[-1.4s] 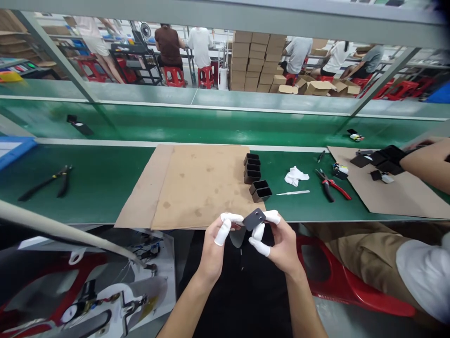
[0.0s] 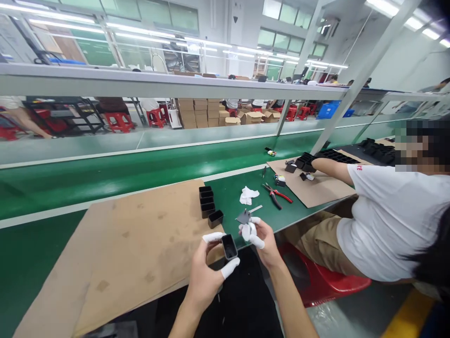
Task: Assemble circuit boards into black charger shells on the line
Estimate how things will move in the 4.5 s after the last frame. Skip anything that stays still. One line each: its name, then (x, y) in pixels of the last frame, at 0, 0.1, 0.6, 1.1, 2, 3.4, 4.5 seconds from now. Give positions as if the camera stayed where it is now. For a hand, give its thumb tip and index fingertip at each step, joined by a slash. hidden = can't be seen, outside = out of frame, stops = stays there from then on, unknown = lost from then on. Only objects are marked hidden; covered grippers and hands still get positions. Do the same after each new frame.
green circuit board with black plug cap: (246, 227) (250, 237) (247, 262) (213, 261) (203, 335) outside (185, 337)
black charger shell: (229, 247) (223, 261) (191, 309) (173, 304) outside outside outside
left hand: (234, 257)/(223, 240) (230, 278)/(216, 250) outside/(185, 286) (171, 299)/(180, 275) outside/(183, 305) outside/(185, 312) outside/(186, 311)
right hand: (248, 237)/(246, 221) (255, 249)/(252, 227) (252, 282)/(246, 240) (206, 282)/(218, 252) outside/(205, 297) outside/(183, 320) outside/(183, 320)

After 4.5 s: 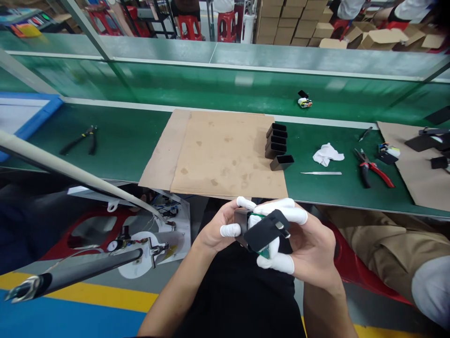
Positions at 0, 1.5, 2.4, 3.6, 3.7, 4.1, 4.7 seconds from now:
green circuit board with black plug cap: (264, 235) (262, 230) (236, 149) (202, 136) (201, 136) (188, 157) (218, 279)
black charger shell: (244, 228) (246, 228) (227, 161) (203, 144) (202, 143) (183, 167) (201, 290)
circuit board with yellow transformer and plug cap: (304, 100) (304, 100) (304, 100) (227, 99) (224, 97) (217, 141) (223, 141)
left hand: (237, 232)/(249, 216) (241, 225)/(253, 212) (241, 171)/(237, 149) (212, 145)/(203, 132) (211, 144)/(202, 133) (199, 170)/(179, 146) (230, 282)/(185, 266)
right hand: (258, 260)/(267, 223) (257, 249)/(268, 213) (235, 162)/(238, 144) (223, 96)/(230, 94) (222, 94)/(229, 94) (212, 143)/(217, 137) (224, 290)/(223, 241)

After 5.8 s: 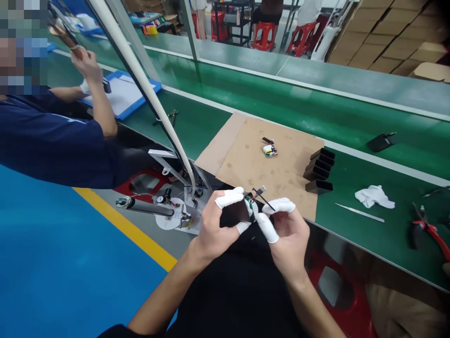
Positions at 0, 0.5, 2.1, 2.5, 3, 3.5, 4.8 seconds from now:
green circuit board with black plug cap: (253, 207) (235, 199) (284, 209) (282, 207) (277, 211) (274, 205) (280, 207)
black charger shell: (238, 213) (225, 206) hidden (271, 222) (264, 224) (270, 219) (276, 220)
left hand: (246, 218)/(242, 198) (221, 208)/(228, 193) unknown
right hand: (259, 214)/(267, 214) (235, 207)/(234, 200) (279, 213)/(284, 197) (279, 213)/(283, 197) (281, 216)/(279, 201) (298, 227)/(309, 194) (280, 229)/(299, 206)

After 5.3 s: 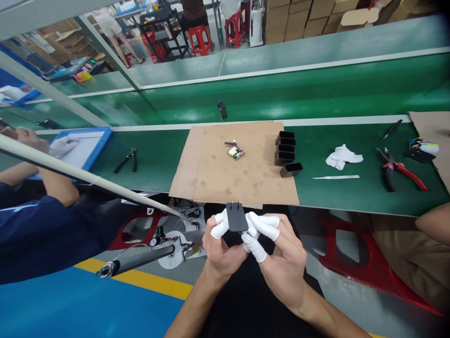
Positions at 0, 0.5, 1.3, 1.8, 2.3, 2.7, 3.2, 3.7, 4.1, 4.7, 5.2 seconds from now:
green circuit board with black plug cap: (239, 224) (221, 225) (227, 235) (233, 224) (238, 227) (226, 230) (226, 232) (228, 229) (229, 230) (219, 218) (226, 207)
black charger shell: (234, 237) (214, 238) (220, 249) (231, 232) (224, 228) (218, 233) (215, 234) (219, 232) (222, 235) (222, 235) (226, 226)
left hand: (247, 230)/(232, 221) (228, 230)/(209, 226) (238, 245)/(217, 233) (246, 247)/(224, 216) (239, 250)/(217, 211) (239, 249)/(216, 212) (238, 252)/(215, 214) (240, 250)/(218, 213) (240, 256)/(221, 215) (210, 241)/(214, 213) (221, 233)/(209, 212)
right hand: (249, 235)/(249, 219) (224, 234)/(224, 217) (229, 247)/(227, 228) (234, 243)/(234, 213) (247, 256)/(242, 204) (230, 261)/(224, 213) (231, 256)/(222, 217) (233, 250)/(223, 220) (231, 256)/(221, 210) (235, 242)/(228, 214) (238, 237)/(234, 210)

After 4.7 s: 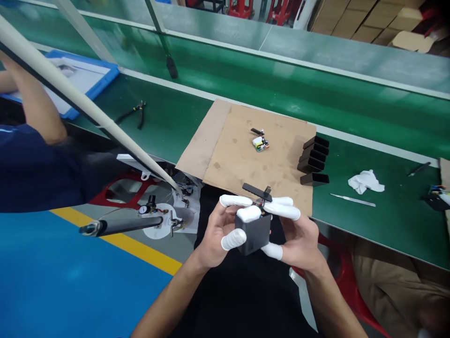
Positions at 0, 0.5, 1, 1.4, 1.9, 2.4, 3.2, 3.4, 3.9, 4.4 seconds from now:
green circuit board with black plug cap: (252, 212) (261, 201) (263, 190) (263, 184) (264, 178) stops
black charger shell: (254, 232) (259, 223) (261, 211) (260, 210) (261, 207) (265, 183) (262, 186) stops
left hand: (246, 237)/(246, 205) (250, 229)/(247, 203) (262, 236)/(242, 201) (258, 221)/(244, 205) (263, 217)/(244, 203) (256, 188)/(267, 178) (258, 192)/(262, 177) stops
right hand: (258, 241)/(266, 210) (262, 236)/(275, 209) (269, 223)/(272, 193) (272, 195)/(262, 190) (274, 194)/(263, 188) (260, 187)/(270, 168) (263, 190)/(272, 174) (264, 193)/(272, 179) (265, 194)/(268, 188) (265, 193)/(270, 188)

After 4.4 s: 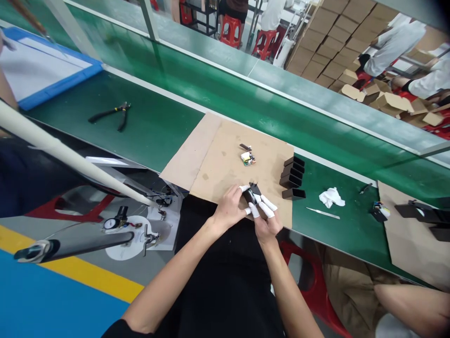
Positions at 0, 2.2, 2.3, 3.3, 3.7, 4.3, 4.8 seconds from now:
black charger shell: (250, 198) hidden hidden hidden hidden (257, 200) (260, 196)

